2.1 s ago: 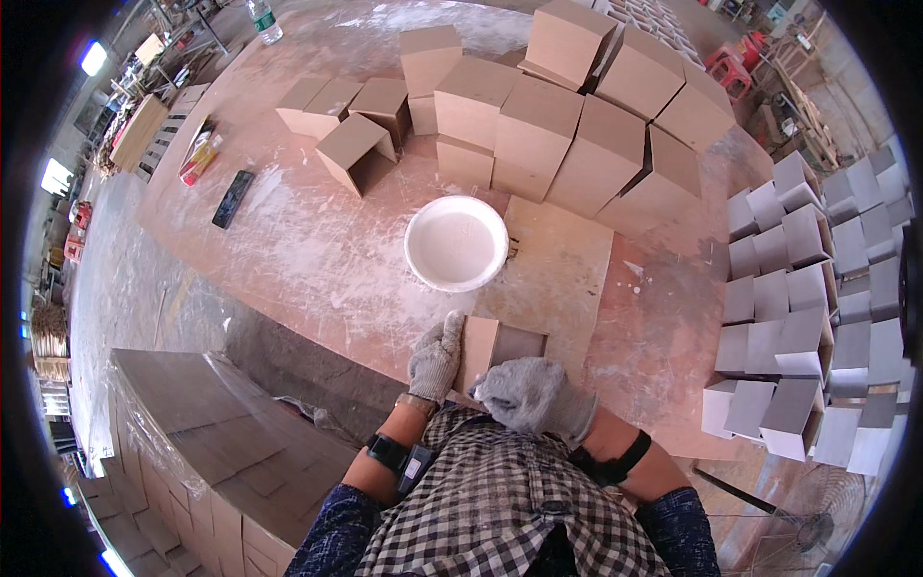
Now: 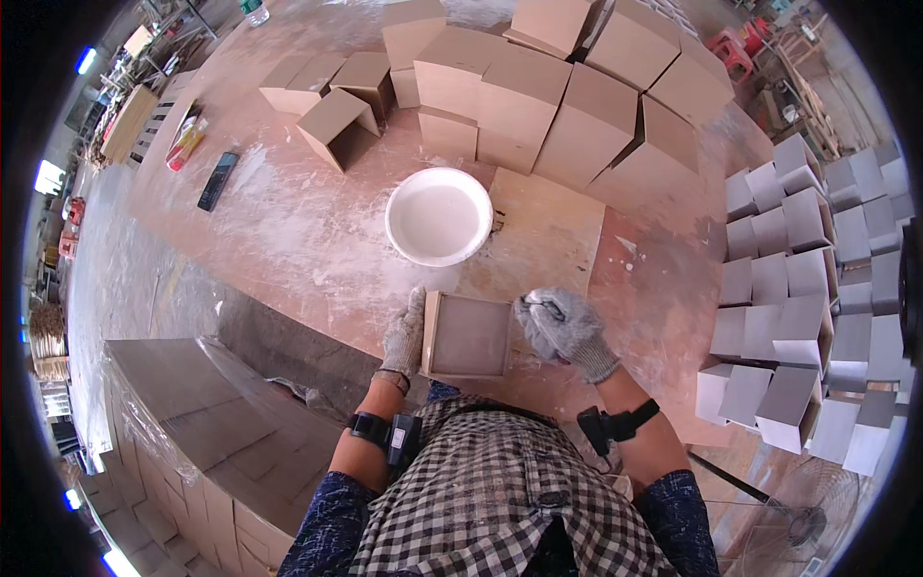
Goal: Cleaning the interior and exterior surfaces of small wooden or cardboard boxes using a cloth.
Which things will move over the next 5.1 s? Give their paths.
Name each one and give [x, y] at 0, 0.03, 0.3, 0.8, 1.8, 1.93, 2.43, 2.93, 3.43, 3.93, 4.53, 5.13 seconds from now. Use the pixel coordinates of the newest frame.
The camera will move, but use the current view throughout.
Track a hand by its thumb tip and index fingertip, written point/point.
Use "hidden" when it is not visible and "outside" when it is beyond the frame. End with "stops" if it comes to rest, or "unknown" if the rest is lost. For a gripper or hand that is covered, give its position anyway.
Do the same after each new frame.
small open brown box: [467, 338] [470, 336] [466, 335] [467, 334] [468, 341] [468, 336] [464, 335] [471, 334] [460, 353] [488, 320] [501, 332] [483, 309]
grey and pink cloth wad: [528, 320] [528, 320] [514, 366] [517, 290] [526, 325] [517, 326] [521, 346] [550, 352] [429, 291] [566, 321] [580, 340] [586, 340]
left hand: [417, 291]/[427, 314] [417, 290]/[429, 313] [418, 285]/[424, 310] [418, 288]/[422, 312] [419, 295]/[427, 315] [422, 290]/[427, 311] [412, 291]/[420, 313] [421, 301]/[419, 300] [420, 293]/[426, 310] [434, 284]/[443, 300] [468, 293]/[485, 300] [515, 334]/[503, 322]
right hand: [533, 318]/[528, 317] [533, 312]/[528, 311] [515, 361]/[512, 352] [517, 281]/[523, 275] [535, 324]/[539, 315] [520, 330]/[520, 321] [523, 357]/[522, 353] [546, 348]/[549, 343] [431, 282]/[441, 285] [557, 289]/[561, 289] [585, 313]/[584, 314] [590, 311]/[582, 319]

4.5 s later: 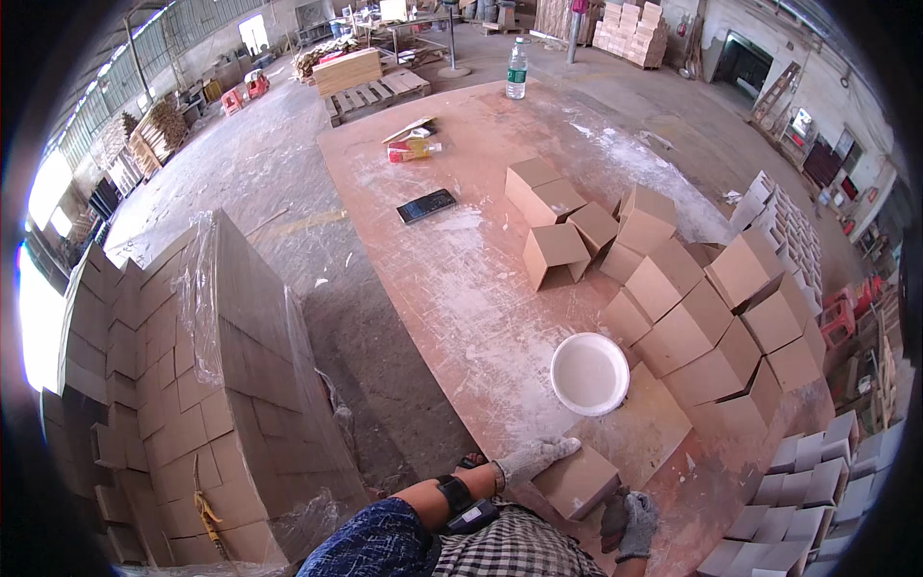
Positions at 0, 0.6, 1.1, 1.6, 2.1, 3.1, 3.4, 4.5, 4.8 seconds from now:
small open brown box: [577, 480] [583, 458] [611, 476] [612, 474] [610, 475] [605, 476] stops
grey and pink cloth wad: [614, 516] [615, 519] [637, 523] [637, 520] [628, 499] [607, 506] [633, 483] [649, 488] [631, 490]
left hand: [575, 441]/[577, 452] [594, 486]/[588, 474] [593, 519]/[596, 512] [582, 506]/[589, 491] [582, 505]/[583, 491] [569, 496]/[577, 495] [571, 497]/[575, 494] [568, 495]/[573, 493] [565, 492]/[572, 493]
right hand: [631, 499]/[629, 499] [632, 500]/[622, 503] [661, 506]/[655, 509] [656, 501]/[656, 501] [631, 488]/[634, 484] [616, 507]/[618, 504] [642, 479]/[641, 483] [653, 487]/[662, 480] [627, 495]/[636, 485]

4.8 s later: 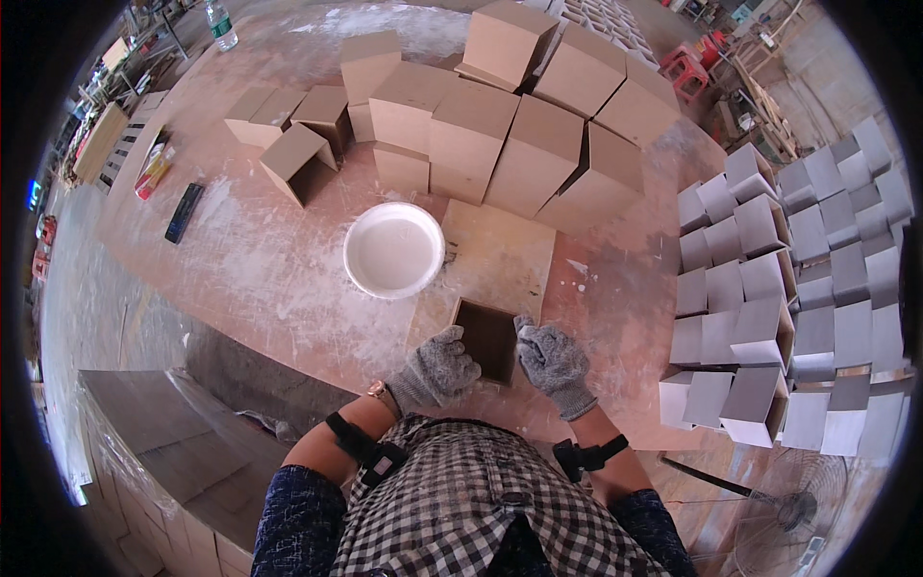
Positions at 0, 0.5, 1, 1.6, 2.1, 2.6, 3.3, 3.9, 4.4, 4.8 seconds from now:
small open brown box: [483, 340] [487, 342] [493, 340] [495, 334] [500, 329] [509, 332] [499, 303] stops
grey and pink cloth wad: [524, 339] [526, 328] [530, 354] [531, 382] [542, 374] [552, 366] [549, 384] [518, 353] [522, 338] [548, 337]
left hand: [460, 380]/[467, 376] [466, 389]/[468, 378] [469, 377]/[468, 374] [480, 375]/[477, 370] [489, 373]/[490, 365] [496, 378]/[505, 356] [488, 342]/[488, 338] [487, 343]/[490, 335] [491, 344]/[490, 336] [495, 346]/[492, 337]
right hand: [523, 346]/[525, 331] [529, 322]/[533, 315] [526, 350]/[531, 350] [536, 367]/[529, 370] [532, 390]/[540, 383] [549, 349]/[556, 343] [556, 363]/[551, 357] [519, 342]/[521, 330] [525, 326]/[534, 326] [550, 312]/[549, 310]

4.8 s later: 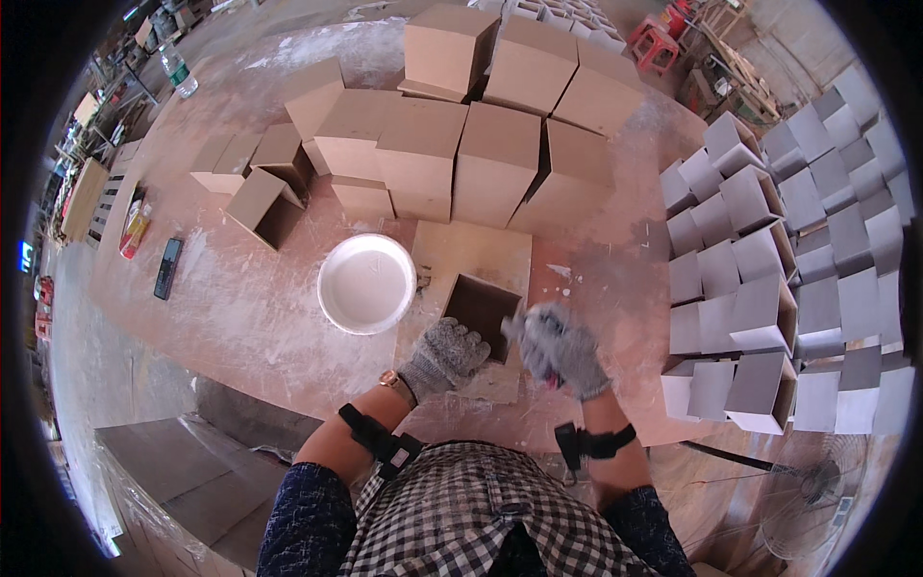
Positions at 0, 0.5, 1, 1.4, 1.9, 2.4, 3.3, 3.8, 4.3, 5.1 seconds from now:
small open brown box: [479, 317] [478, 318] [491, 311] [490, 320] [494, 320] [497, 323] [480, 324] [481, 323] [491, 329] [484, 332]
grey and pink cloth wad: [531, 351] [503, 383] [560, 378] [537, 346] [540, 339] [544, 338] [503, 370] [507, 370] [562, 385] [529, 338]
left hand: [480, 364]/[476, 355] [474, 363]/[470, 358] [532, 356]/[535, 326] [473, 367]/[482, 352] [478, 370]/[488, 356] [484, 368]/[491, 358] [462, 367]/[468, 355] [468, 368]/[469, 357] [504, 371]/[507, 331] [471, 374]/[469, 365]
right hand: [530, 325]/[529, 322] [501, 379]/[500, 375] [568, 347]/[565, 345] [535, 330]/[540, 324] [541, 328]/[549, 324] [548, 327]/[555, 323] [505, 366]/[512, 366] [511, 367]/[516, 364] [560, 359]/[561, 361] [525, 330]/[532, 323]

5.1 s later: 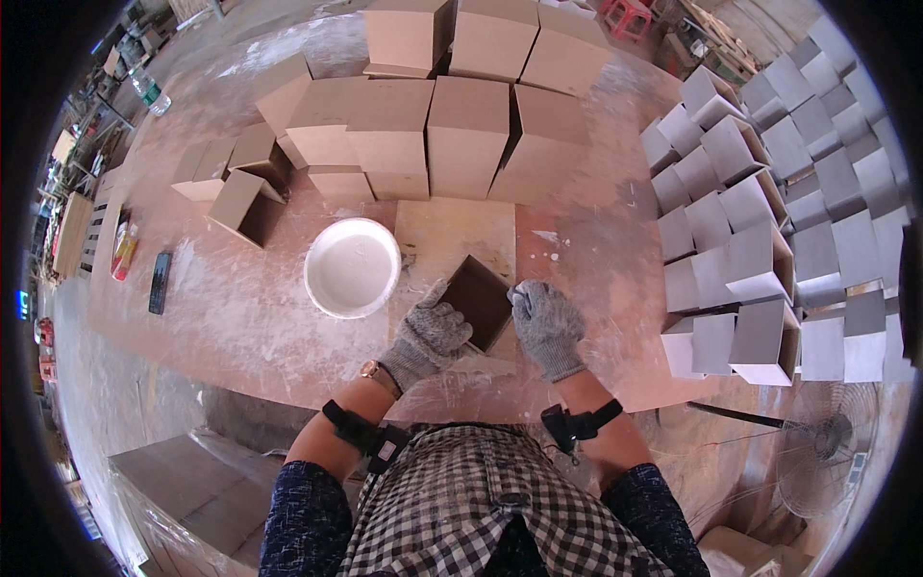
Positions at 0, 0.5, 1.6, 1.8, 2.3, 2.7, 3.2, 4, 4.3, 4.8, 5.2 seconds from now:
small open brown box: [473, 304] [476, 303] [478, 308] [478, 308] [478, 308] [478, 308] [478, 308] [478, 308] [478, 308] [466, 326] [388, 373]
grey and pink cloth wad: [519, 306] [520, 302] [592, 384] [576, 373] [570, 376] [562, 386] [565, 386] [562, 394] [560, 386] [568, 377] [467, 327]
left hand: [464, 349]/[461, 339] [469, 349]/[462, 339] [392, 549]/[419, 519] [414, 564]/[444, 517] [385, 551]/[412, 523] [392, 560]/[424, 521] [372, 528]/[394, 493] [395, 528]/[421, 517] [378, 367]/[399, 335] [458, 380]/[460, 357] [390, 422]/[390, 403]
right hand: [514, 298]/[520, 290] [521, 301]/[528, 297] [604, 350]/[605, 351] [587, 336]/[584, 337] [580, 343]/[578, 345] [572, 350]/[572, 350] [575, 358]/[570, 352] [573, 364]/[574, 365] [570, 357]/[570, 360] [584, 349]/[577, 342] [456, 296]/[456, 290]

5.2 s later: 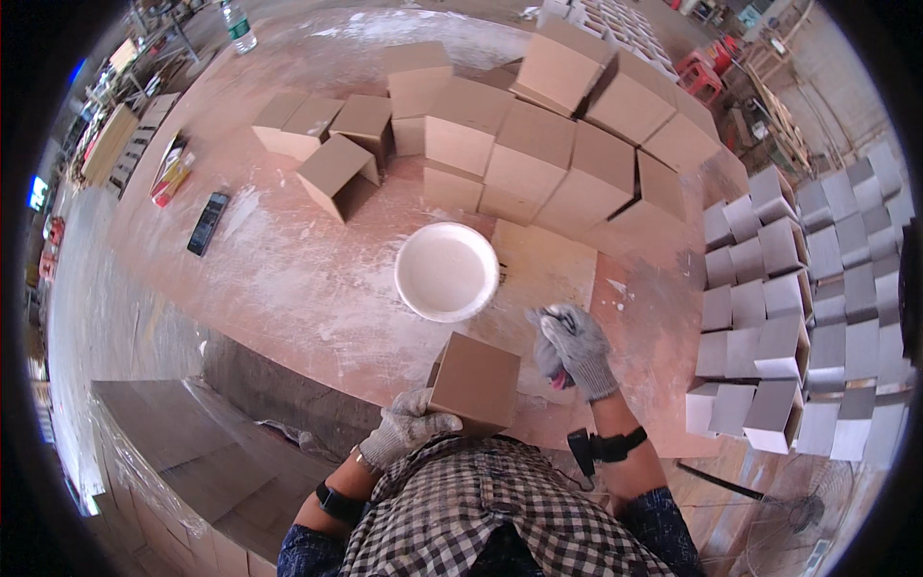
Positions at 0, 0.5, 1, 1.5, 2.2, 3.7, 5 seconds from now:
small open brown box: [473, 382] [407, 377] [420, 377] [480, 368] [527, 340] [529, 353] [520, 349]
grey and pink cloth wad: [549, 353] [485, 282] [512, 317] [561, 341] [550, 351] [516, 310] [556, 349]
left hand: [462, 429]/[465, 411] [404, 426]/[406, 408] [418, 425]/[422, 405] [473, 412]/[476, 391] [516, 380]/[518, 365] [515, 393]/[515, 374] [509, 399]/[511, 375]
right hand: [545, 324]/[547, 318] [477, 282]/[484, 279] [491, 297]/[499, 294] [551, 315]/[548, 305] [555, 339]/[559, 333] [515, 311]/[515, 300] [557, 350]/[558, 340]

